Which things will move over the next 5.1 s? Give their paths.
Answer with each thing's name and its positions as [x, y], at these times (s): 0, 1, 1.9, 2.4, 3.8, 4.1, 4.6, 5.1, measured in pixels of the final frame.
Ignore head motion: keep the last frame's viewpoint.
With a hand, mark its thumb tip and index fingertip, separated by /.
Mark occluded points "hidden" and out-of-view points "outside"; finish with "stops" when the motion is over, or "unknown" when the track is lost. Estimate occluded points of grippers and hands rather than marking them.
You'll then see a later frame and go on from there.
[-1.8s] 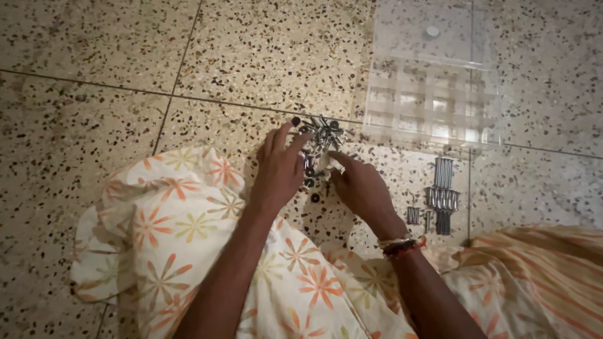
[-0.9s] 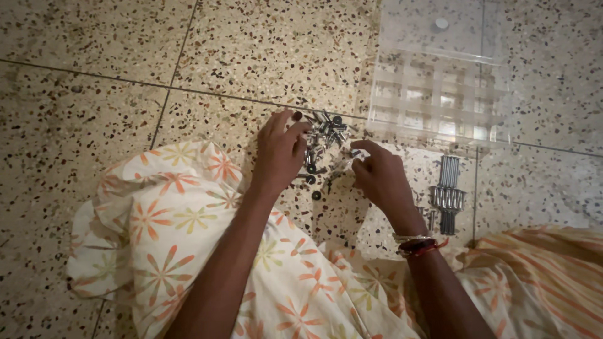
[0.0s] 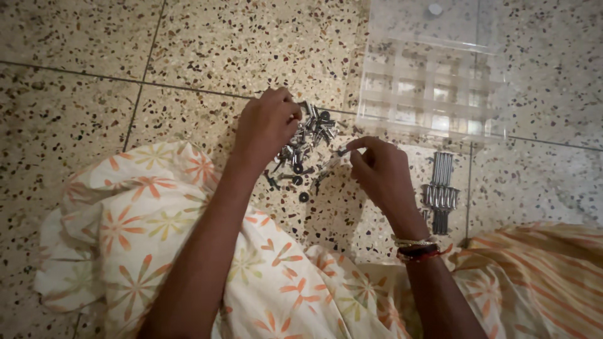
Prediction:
small metal screw: hidden hidden hidden [397, 280] [403, 266] [398, 233] [399, 223] [400, 214]
left hand: [295, 122]/[295, 120] [293, 117]/[295, 113] [359, 248]/[360, 242] [390, 280]/[394, 270] [400, 273]/[397, 264] [396, 235]/[389, 236] [397, 211]/[388, 217] [395, 204]/[387, 210]
right hand: [354, 153]/[349, 149] [351, 155]/[346, 152] [375, 227]/[355, 237] [407, 286]/[399, 286] [408, 266]/[409, 277] [430, 243]/[424, 254] [443, 239]/[436, 248] [441, 239]/[433, 244]

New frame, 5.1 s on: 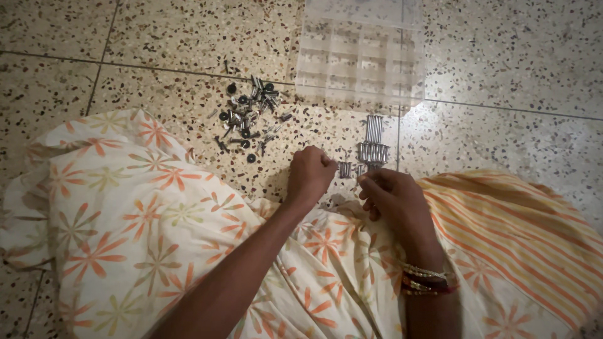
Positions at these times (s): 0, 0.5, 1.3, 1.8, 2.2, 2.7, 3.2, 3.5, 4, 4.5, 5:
small metal screw: [336, 168] [338, 161] [337, 163] [336, 161] [336, 160] [324, 141] hidden hidden hidden hidden hidden
left hand: [333, 161]/[328, 168] [330, 172]/[338, 157] [337, 171]/[338, 157] [337, 171]/[337, 157] [337, 168]/[338, 156] [320, 157]/[323, 147] [215, 124]/[219, 108] [230, 111]/[234, 100] [239, 115]/[244, 108] [244, 115]/[245, 108] [214, 98]/[209, 96]
right hand: [362, 180]/[359, 187] [362, 182]/[360, 189] [360, 181]/[358, 188] [359, 183]/[358, 188] [359, 183]/[358, 188] [333, 145]/[330, 134] [318, 153]/[313, 141] [317, 153]/[314, 144] [317, 156]/[314, 147] [316, 157]/[316, 150] [310, 153]/[308, 147]

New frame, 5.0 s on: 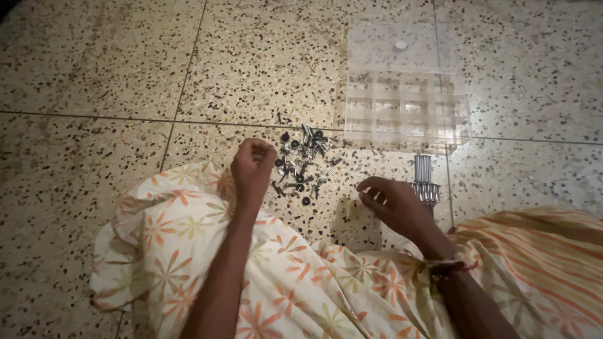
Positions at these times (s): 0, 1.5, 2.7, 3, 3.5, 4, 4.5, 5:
small metal screw: [267, 151] [376, 194] [384, 173] [389, 175] stops
left hand: [272, 150]/[268, 148] [379, 198]/[377, 192] [385, 183]/[382, 168] [389, 182]/[387, 170] [389, 182]/[389, 168] [385, 178]/[388, 167] stops
right hand: [363, 196]/[360, 190] [421, 193]/[421, 188] [403, 175]/[405, 167] [398, 177]/[398, 174] [398, 180]/[397, 175] [394, 179]/[399, 178] stops

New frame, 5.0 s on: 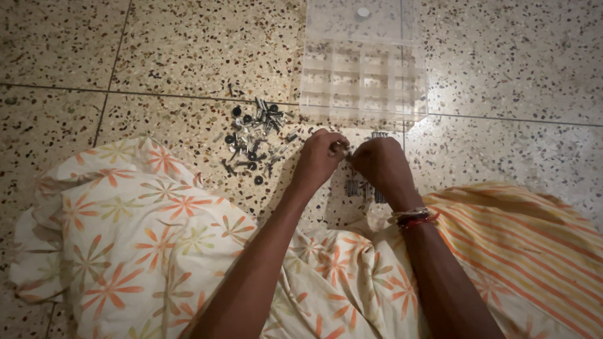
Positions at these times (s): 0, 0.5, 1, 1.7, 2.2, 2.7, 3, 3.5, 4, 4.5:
small metal screw: hidden hidden hidden hidden hidden hidden hidden [258, 143] [325, 148] [340, 156]
left hand: [343, 152]/[345, 143] [345, 152]/[346, 143] [345, 151]/[347, 143] [349, 153]/[350, 146] [342, 147]/[338, 146] [245, 147]/[250, 130] [251, 149]/[261, 136] [256, 147]/[254, 141] [323, 148]/[324, 143] [342, 164]/[342, 145]

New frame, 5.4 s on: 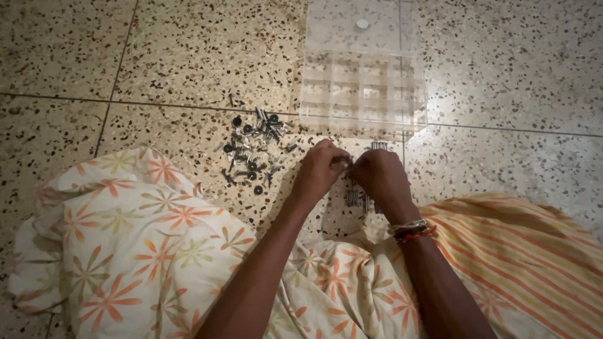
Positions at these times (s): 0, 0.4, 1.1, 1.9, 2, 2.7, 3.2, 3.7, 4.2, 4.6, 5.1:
small metal screw: hidden hidden hidden hidden hidden [267, 157] [270, 152] [306, 160] [336, 173] [336, 175] [340, 170]
left hand: [344, 165]/[347, 156] [345, 167]/[347, 155] [347, 165]/[349, 159] [270, 150]/[274, 140] [250, 163]/[254, 153] [266, 161]/[263, 156] [263, 160]/[271, 148] [305, 165]/[308, 154] [333, 172]/[339, 171] [338, 182]/[328, 170] [340, 174]/[335, 173]
right hand: [351, 169]/[357, 169] [351, 170]/[355, 169] [354, 165]/[357, 165] [352, 167]/[354, 161] [350, 164]/[351, 161] [374, 150]/[380, 149] [384, 149]/[387, 147] [388, 147]/[386, 146] [386, 149]/[384, 151] [382, 153]/[381, 152] [380, 156]/[380, 157]

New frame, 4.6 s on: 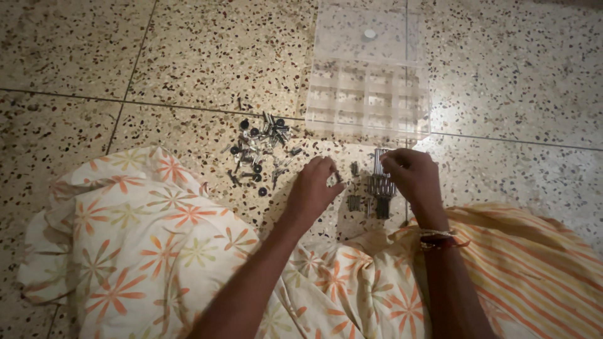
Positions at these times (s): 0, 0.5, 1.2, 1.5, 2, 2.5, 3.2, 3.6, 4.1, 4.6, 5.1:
small metal screw: [339, 180] [343, 175] [347, 172] [347, 172] [349, 170] stops
left hand: [341, 187]/[332, 175] [344, 179]/[339, 177] [342, 178]/[341, 174] [344, 178]/[343, 173] [346, 177]/[344, 173] [348, 177]/[346, 170] [348, 178]/[348, 171] [346, 178]/[347, 171] [348, 176]/[348, 172] [287, 164]/[288, 156] [241, 164]/[246, 154]
right hand: [386, 159]/[385, 158] [383, 162]/[384, 163] [380, 165]/[381, 163] [380, 167]/[382, 164] [369, 177]/[368, 167] [368, 179]/[366, 169] [376, 173]/[375, 163] [376, 174]/[376, 165] [379, 172]/[381, 162] stops

